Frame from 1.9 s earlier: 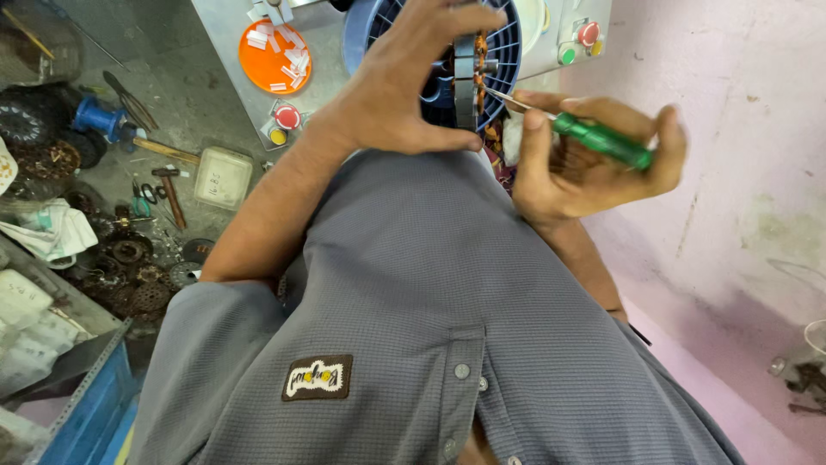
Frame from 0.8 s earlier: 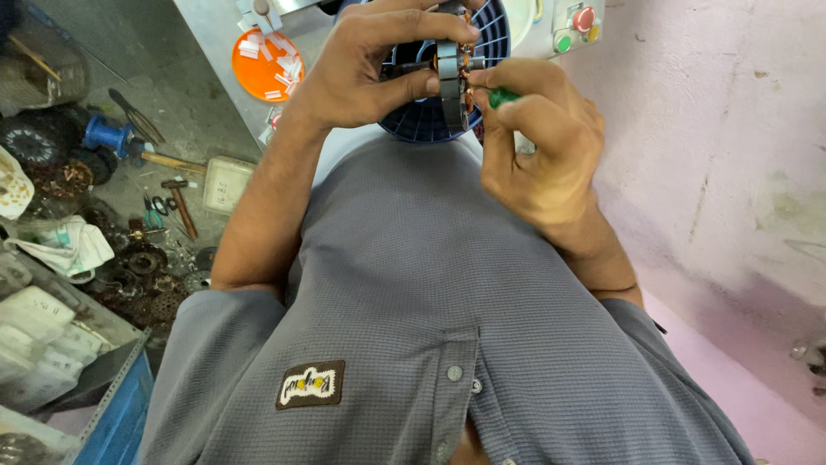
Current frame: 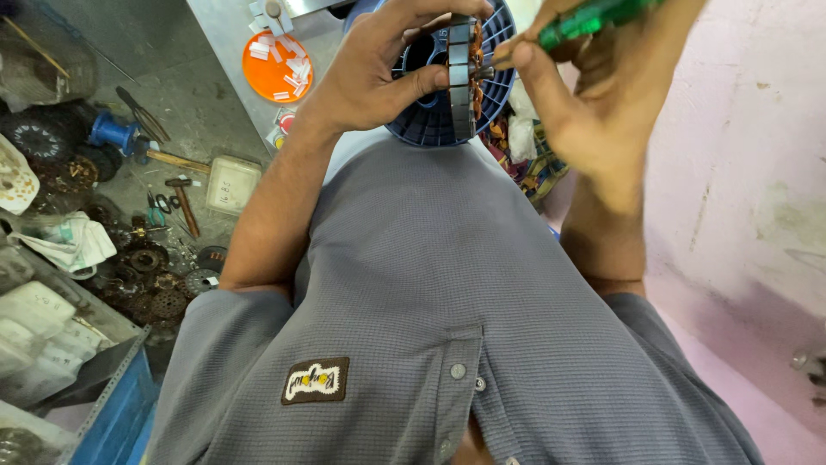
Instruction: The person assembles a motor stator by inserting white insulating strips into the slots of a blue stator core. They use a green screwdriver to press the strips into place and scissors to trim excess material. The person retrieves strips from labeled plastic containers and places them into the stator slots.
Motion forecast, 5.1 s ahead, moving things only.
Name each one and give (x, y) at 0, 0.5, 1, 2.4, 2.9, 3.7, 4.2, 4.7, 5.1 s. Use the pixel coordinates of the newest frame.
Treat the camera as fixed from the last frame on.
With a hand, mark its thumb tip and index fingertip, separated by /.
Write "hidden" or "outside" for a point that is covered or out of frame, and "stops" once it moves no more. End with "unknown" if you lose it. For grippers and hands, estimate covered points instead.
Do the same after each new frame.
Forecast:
green screwdriver: (568, 28) (542, 24) (591, 52) (525, 8) (552, 99) (544, 90) (551, 70) (544, 93) (551, 105)
white insulating strip: hidden hidden hidden hidden (496, 76) (478, 68) (483, 63) (475, 74) (483, 71)
left hand: (451, 80)/(462, 12) (454, 90)/(459, 21) (440, 79)/(447, 17) (434, 52)/outside (491, 85)/(492, 62) (461, 67)/(464, 54) (464, 70)/(473, 52) (461, 66)/(464, 53) (476, 80)/(470, 58)
right hand: (525, 45)/outside (510, 46)/outside outside (513, 6)/outside (503, 81)/(513, 69) (482, 89)/(505, 34) (490, 75)/(516, 39) (482, 88)/(493, 64) (492, 71)/(500, 59)

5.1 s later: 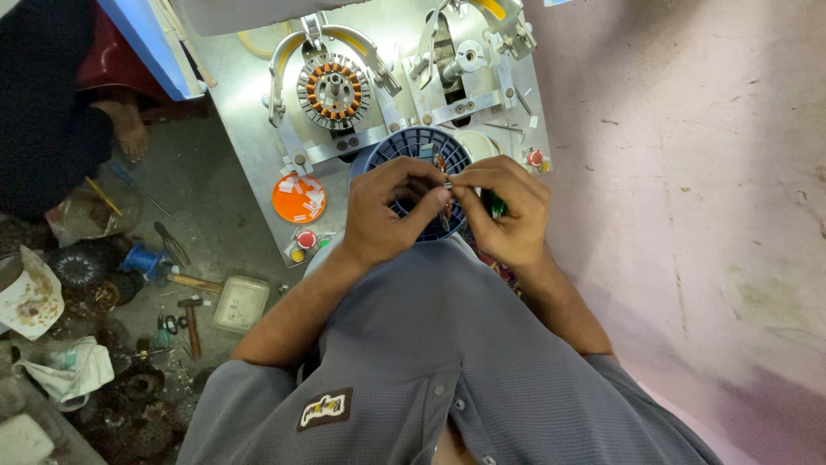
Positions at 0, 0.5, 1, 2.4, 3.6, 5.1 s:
copper-wound motor stator: (434, 181) (434, 181) (434, 181) (434, 181) (434, 181) (420, 166)

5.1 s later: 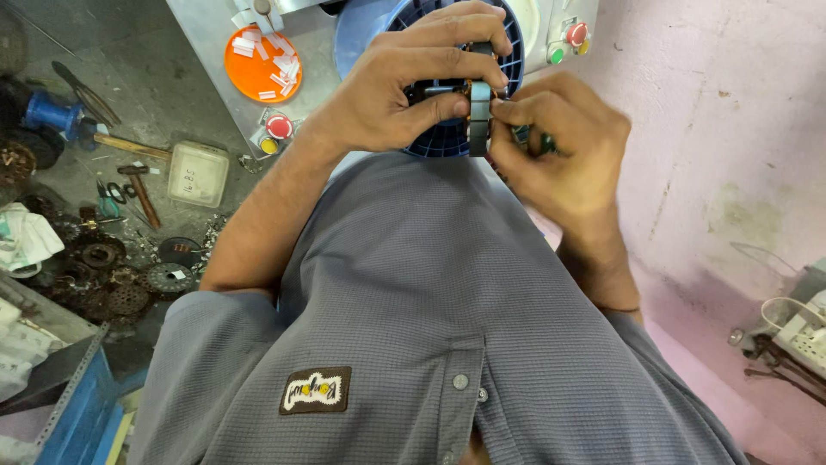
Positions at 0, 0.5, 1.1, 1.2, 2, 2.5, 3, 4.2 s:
copper-wound motor stator: (480, 96) (470, 103) (460, 107) (458, 108) (460, 106) (469, 107) (471, 109) (476, 112)
green screwdriver: (529, 138) (565, 92) (558, 98) (549, 109) (560, 112) (564, 130) (567, 166) (536, 153)
left hand: (473, 114)/(490, 84) (463, 130)/(483, 81) (444, 124)/(479, 76) (442, 122)/(478, 74) (437, 111)/(466, 57) (443, 114)/(473, 64) (446, 119)/(483, 59) (471, 133)/(490, 67)
right hand: (500, 121)/(505, 114) (496, 114)/(508, 99) (489, 106)/(505, 101) (486, 108)/(499, 98) (540, 105)/(616, 73) (524, 121)/(617, 107) (540, 142)/(631, 163) (517, 144)/(548, 186)

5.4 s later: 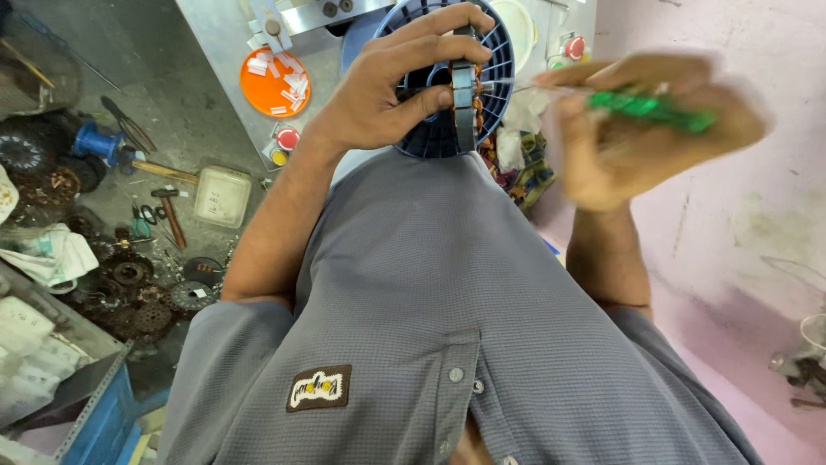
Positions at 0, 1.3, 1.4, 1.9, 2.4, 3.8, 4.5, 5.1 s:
copper-wound motor stator: (466, 90) (479, 102) (480, 102) (480, 114) (493, 118) stops
green screwdriver: (617, 103) hidden hidden (536, 24) (579, 113) (557, 125) (553, 147) (552, 148)
white insulating strip: hidden hidden hidden (509, 20) (512, 90) (498, 83) (501, 93) (498, 100)
left hand: (464, 103)/(475, 61) (455, 88)/(484, 36) (452, 88)/(484, 36) (453, 68)/(474, 23) (510, 97)/(505, 80) (483, 84)/(489, 68) (492, 99)/(497, 83) (486, 98)/(491, 85)
right hand: (573, 90)/(645, 87) (475, 35)/(498, 27) (475, 32)/(498, 25) (517, 20)/(513, 9) (515, 89)/(530, 76) (499, 94)/(515, 77) (505, 98)/(512, 91) (503, 105)/(512, 91)

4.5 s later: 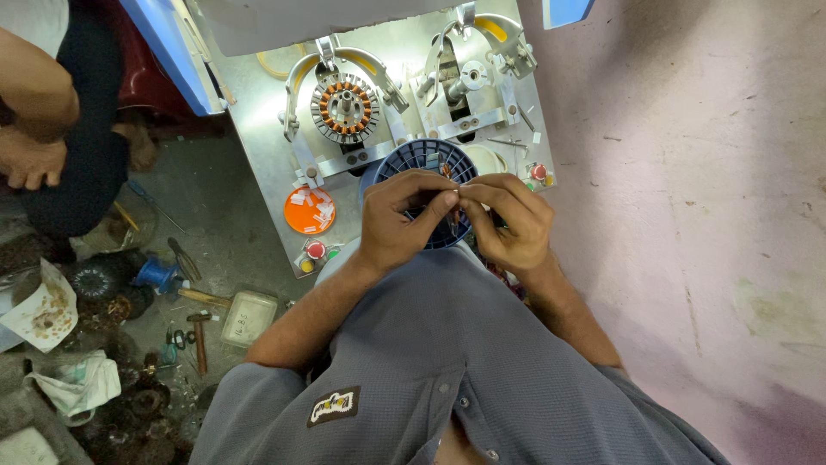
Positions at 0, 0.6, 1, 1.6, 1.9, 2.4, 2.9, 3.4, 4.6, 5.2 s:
green screwdriver: (499, 222) (498, 222) (511, 211) (502, 222) (495, 228) (496, 213) (498, 197) (500, 181) (484, 183) (473, 194)
left hand: (453, 194)/(455, 185) (450, 195)/(451, 187) (455, 204)/(456, 195) (445, 203)/(451, 171) (450, 204)/(449, 169) (444, 199)/(450, 170) (441, 194)/(450, 169) (439, 204)/(453, 165) (431, 203)/(446, 165) (435, 201)/(441, 167)

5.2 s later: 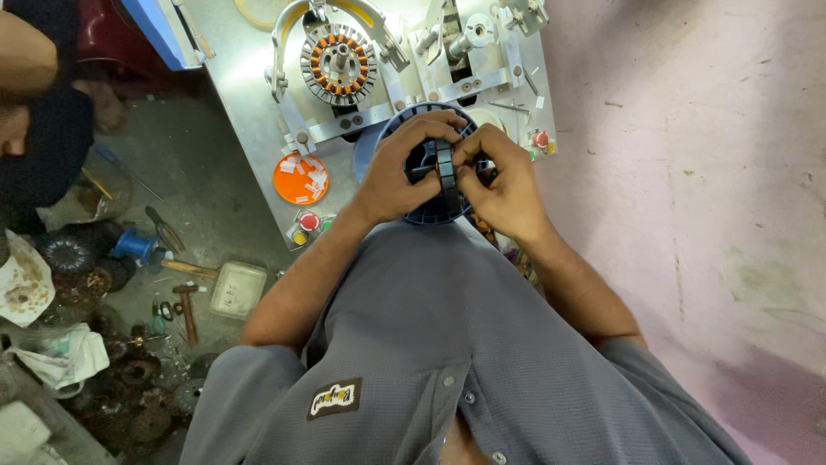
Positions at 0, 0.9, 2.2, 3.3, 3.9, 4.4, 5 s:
copper-wound motor stator: (447, 168) (453, 162) (442, 150) hidden hidden hidden (594, 228)
green screwdriver: (485, 168) (514, 110) hidden hidden hidden hidden hidden
white lidded plastic container: (485, 119) (485, 119) (522, 125) outside outside hidden hidden
left hand: (444, 175)/(453, 138) (440, 173)/(441, 120) (404, 158)/(401, 153) (318, 426)/(315, 426) outside (335, 451)/(331, 449) (316, 369)/(312, 366)
right hand: (462, 170)/(460, 160) (518, 119)/(511, 104) (494, 139)/(504, 132) (373, 346)/(345, 319) outside outside (359, 321)/(357, 311)

